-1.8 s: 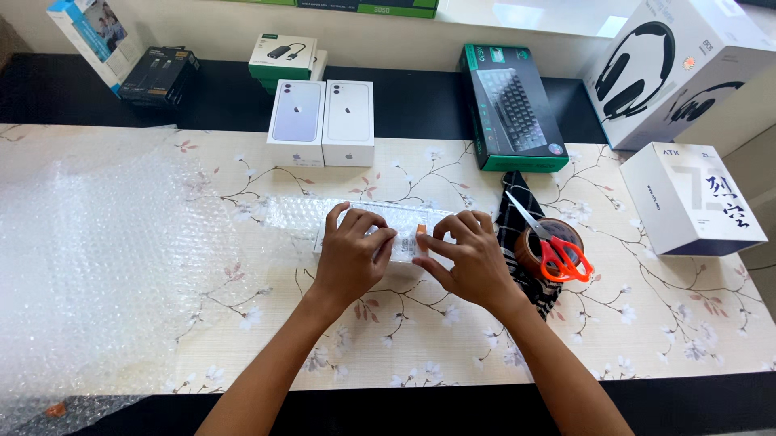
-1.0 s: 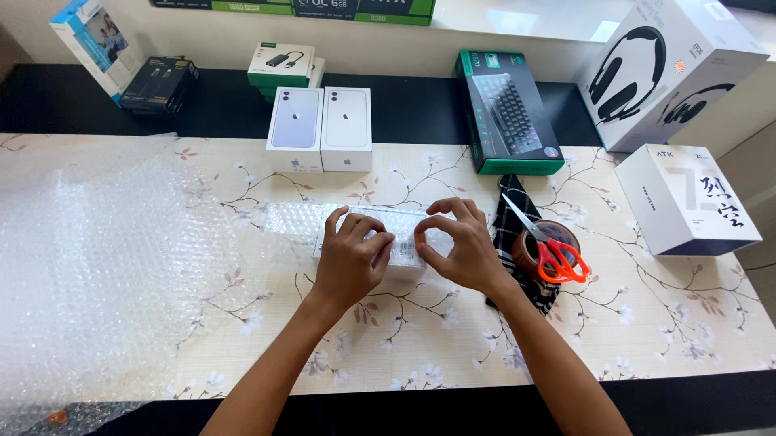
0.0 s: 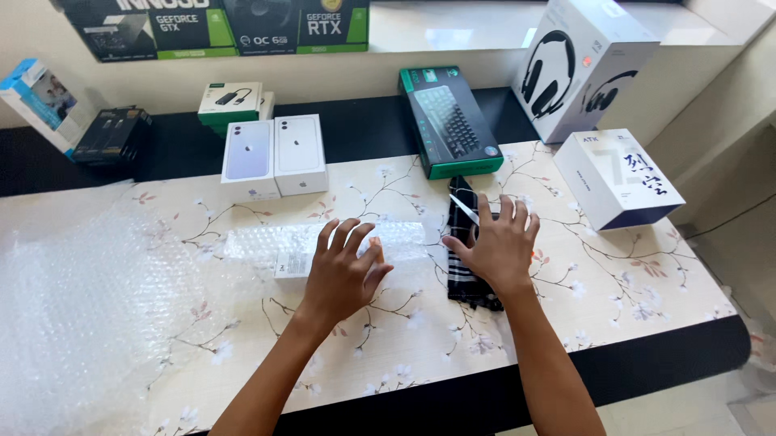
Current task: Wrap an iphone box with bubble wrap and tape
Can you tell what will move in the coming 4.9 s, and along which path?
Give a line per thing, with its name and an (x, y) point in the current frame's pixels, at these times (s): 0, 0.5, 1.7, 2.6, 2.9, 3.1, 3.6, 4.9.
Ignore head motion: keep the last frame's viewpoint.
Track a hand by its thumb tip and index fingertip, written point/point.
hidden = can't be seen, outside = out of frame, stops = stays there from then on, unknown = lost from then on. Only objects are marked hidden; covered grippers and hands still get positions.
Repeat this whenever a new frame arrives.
brown tape roll: (473, 243) (457, 244) (416, 267) (373, 282) (351, 281) (402, 277) (480, 287) (480, 287)
orange-handled scissors: (468, 213) (483, 223) (494, 252) (494, 252) (494, 252) (494, 252) (494, 252) (516, 251)
left hand: (390, 263)/(382, 248) (457, 295)/(423, 211) (419, 300)/(378, 234) (384, 323)/(351, 244) (355, 296)/(351, 274) (400, 271)/(401, 272) (474, 283)/(477, 268) (474, 276)/(481, 268)
right hand: (451, 239)/(482, 196) (444, 264)/(454, 199) (437, 280)/(434, 247) (398, 271)/(392, 278) (378, 271)/(376, 276) (416, 270)/(417, 276) (493, 271)/(492, 272) (524, 269)/(528, 258)

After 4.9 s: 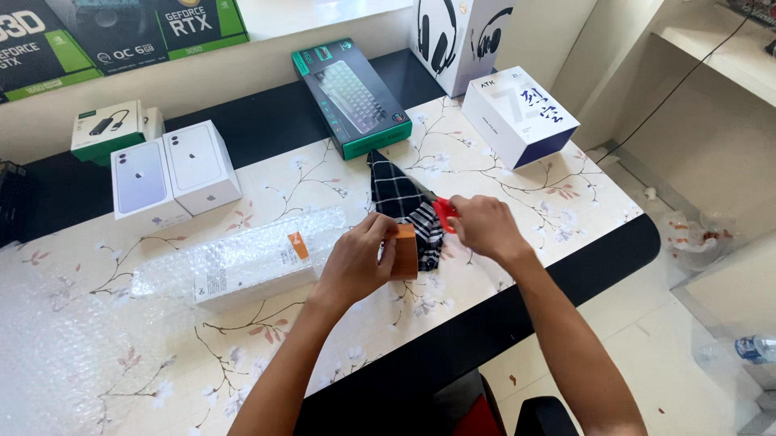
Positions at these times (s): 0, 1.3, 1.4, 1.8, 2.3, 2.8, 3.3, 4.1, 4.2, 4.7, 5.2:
brown tape roll: (401, 252) (403, 254) (403, 254) (405, 257) (403, 253) (405, 237) (408, 214) (419, 210) stops
orange-handled scissors: (440, 207) (459, 238) (459, 238) (462, 236) (436, 242) (432, 235) (413, 200) (424, 204) stops
short strip of brown tape: hidden hidden hidden hidden (385, 191) (333, 193) (340, 198) (290, 218) (277, 206) (206, 237) (199, 254)
left hand: (395, 243)/(400, 233) (399, 262)/(402, 236) (400, 262)/(404, 235) (401, 265)/(396, 224) (414, 279)/(378, 196) (418, 256)/(330, 197) (315, 243)/(339, 203) (237, 284)/(213, 243) (220, 285)/(206, 251) (200, 278)/(203, 266) (203, 278)/(202, 272)
right hand: (448, 223)/(450, 211) (483, 258)/(464, 226) (483, 251)/(466, 226) (482, 248)/(470, 223) (451, 263)/(444, 244) (434, 245)/(423, 219) (395, 230)/(412, 198) (298, 212)/(301, 210) (283, 196)/(288, 195) (209, 234)/(207, 235) (196, 263)/(194, 263)

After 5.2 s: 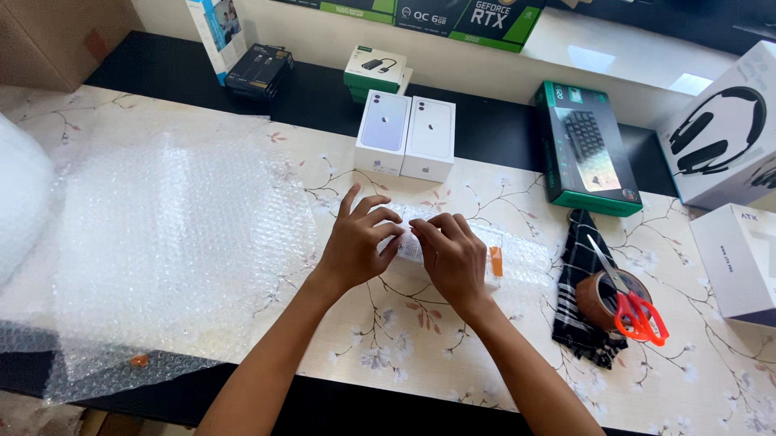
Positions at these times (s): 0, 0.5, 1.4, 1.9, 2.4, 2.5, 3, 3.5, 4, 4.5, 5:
bubble-wrapped iPhone box: (424, 247) (427, 248) (441, 245) stops
brown tape roll: (611, 300) (611, 300) (611, 300) (611, 300) (611, 300) (611, 300) (601, 289) (541, 267) (405, 215) (427, 235) (456, 254)
orange-handled scissors: (626, 299) (626, 299) (626, 299) (626, 299) (626, 299) (626, 299) (622, 283) (595, 267) (505, 227) (488, 252) (535, 261)
short strip of brown tape: (422, 222) (402, 230) (406, 239) stops
left hand: (401, 240)/(402, 234) (402, 238)/(402, 231) (400, 236)/(407, 230) (439, 256)/(440, 244) (583, 348)/(598, 340) (597, 346)/(610, 335) (533, 298)/(506, 256) (555, 327)/(531, 231) (426, 264)/(385, 182) (440, 278)/(414, 199) (455, 296)/(457, 218)
right hand: (416, 228)/(412, 226) (410, 233)/(406, 236) (405, 260)/(406, 255) unknown

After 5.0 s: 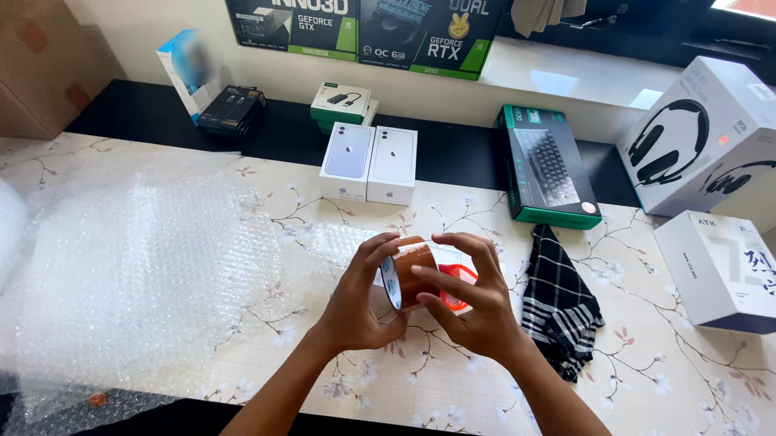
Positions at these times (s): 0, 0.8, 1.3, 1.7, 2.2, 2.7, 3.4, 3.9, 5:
brown tape roll: (410, 274) (407, 272) (419, 255) (417, 252) (420, 252) (419, 252) (403, 267) (438, 271) (543, 377)
left hand: (408, 315)/(400, 239) (410, 311)/(404, 246) (397, 298)/(385, 239) (392, 273)/(392, 258) (393, 273)/(396, 266) (393, 271)/(393, 260) (374, 281)/(377, 277) (413, 287)/(420, 286) (570, 373)/(575, 355)
right hand: (420, 295)/(416, 270) (417, 295)/(413, 290) (418, 287)/(422, 282) (409, 289)/(414, 281) (408, 289)/(415, 284) (410, 288)/(416, 280) (403, 301)/(415, 291) (433, 292)/(430, 285) (576, 352)/(573, 351)

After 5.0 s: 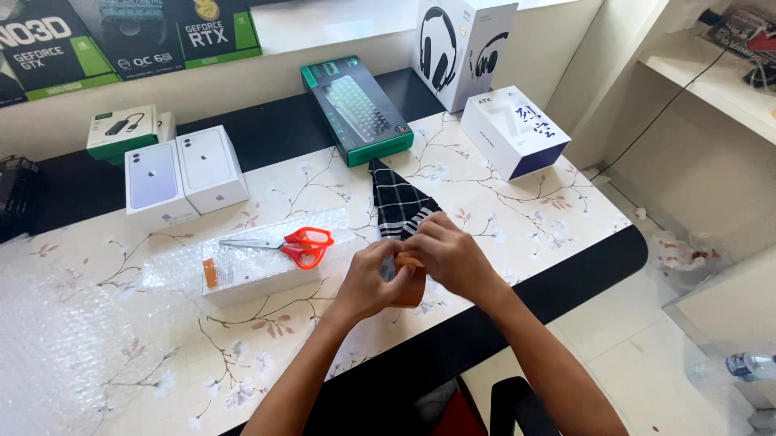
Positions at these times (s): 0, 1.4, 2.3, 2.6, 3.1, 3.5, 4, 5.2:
brown tape roll: (406, 280) (397, 279) (398, 282) (398, 283) (397, 284) (398, 284) (402, 287) (407, 243)
orange-handled scissors: (287, 247) (447, 230) (470, 263) (458, 257) (448, 257) (448, 258) (450, 261) (440, 252)
short strip of brown tape: hidden hidden hidden hidden hidden hidden (391, 242) (362, 215)
left hand: (413, 265)/(413, 249) (405, 278)/(402, 248) (401, 264)/(405, 248) (403, 278)/(406, 252) (403, 280)/(405, 251) (402, 281)/(404, 251) (406, 284)/(397, 233) (385, 218)/(364, 210)
right hand: (407, 246)/(405, 247) (468, 250)/(456, 225) (493, 282)/(477, 257) (483, 278)/(462, 254) (473, 279)/(448, 254) (476, 274)/(453, 254) (474, 278)/(453, 250) (453, 271)/(435, 244)

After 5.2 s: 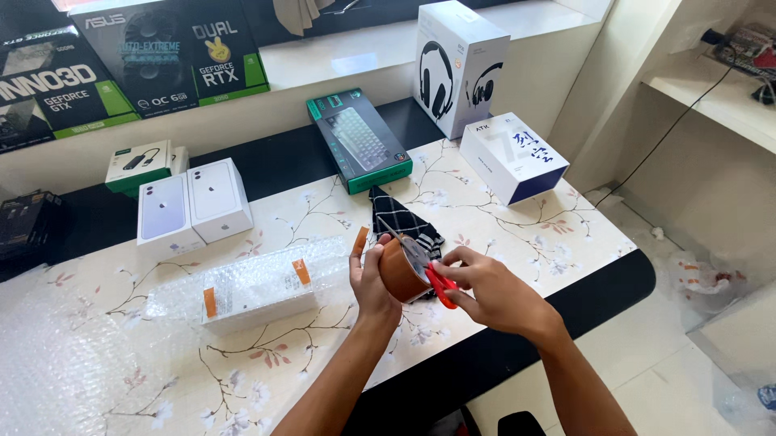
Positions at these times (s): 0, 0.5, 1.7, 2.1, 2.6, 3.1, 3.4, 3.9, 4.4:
brown tape roll: (405, 268) (419, 232) stops
orange-handled scissors: (434, 277) (440, 231) (424, 232) stops
short strip of brown tape: (210, 302) (210, 302) (210, 302) (210, 302) (210, 302) (219, 284) (224, 274) (232, 257) (238, 239)
short strip of brown tape: (360, 241) (357, 225) (282, 325) (274, 322) (273, 337) (301, 218) (333, 210) (312, 256) (313, 258)
left hand: (381, 243)/(363, 236) (375, 233)/(359, 220) (267, 347)/(301, 322) (241, 343)/(290, 320) (252, 342)/(284, 318) (278, 328)/(271, 252) (270, 320)/(272, 252) (234, 316)/(276, 273) (223, 310)/(230, 287)
right hand: (448, 296)/(430, 269) (412, 248)/(444, 233) (299, 329)/(290, 328) (302, 320)/(291, 310) (289, 330)/(292, 327) (312, 215)/(312, 212) (345, 207)/(345, 203) (322, 251)/(298, 252) (320, 259)/(300, 253)

